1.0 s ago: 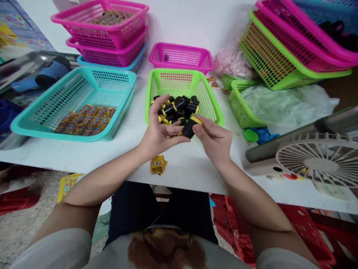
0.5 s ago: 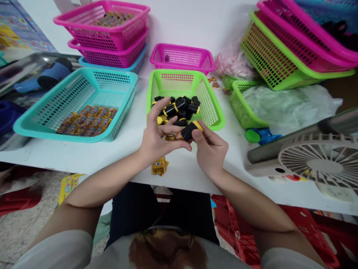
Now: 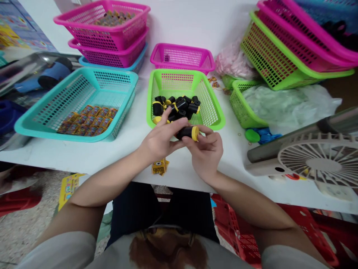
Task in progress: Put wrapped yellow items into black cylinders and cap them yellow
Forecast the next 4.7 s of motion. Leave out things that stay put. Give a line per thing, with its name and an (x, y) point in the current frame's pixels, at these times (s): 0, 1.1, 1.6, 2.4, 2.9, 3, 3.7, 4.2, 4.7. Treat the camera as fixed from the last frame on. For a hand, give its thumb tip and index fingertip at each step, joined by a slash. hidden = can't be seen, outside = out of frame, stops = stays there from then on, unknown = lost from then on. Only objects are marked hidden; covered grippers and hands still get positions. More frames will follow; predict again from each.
black cylinder with yellow cap: (187, 133) (185, 130) (178, 133) (181, 140) (181, 140) (180, 138) (176, 144) (177, 152) (178, 144)
yellow printed wrapper sleeve: hidden (175, 132) hidden hidden hidden hidden hidden hidden (174, 145)
left hand: (189, 150)/(187, 122) (191, 144)/(175, 117) (188, 143)/(181, 111) (186, 145)/(183, 124) (185, 141)/(180, 128) (185, 140)/(179, 127) (191, 160)/(189, 125) (194, 177)/(199, 134) (191, 158)/(187, 129)
right hand: (186, 139)/(201, 144) (187, 138)/(197, 142) (176, 147)/(176, 139) (180, 146)/(179, 136) (177, 147)/(179, 136) (175, 146)/(178, 136) (172, 157)/(171, 144) (175, 164)/(176, 158) (178, 154)/(173, 150)

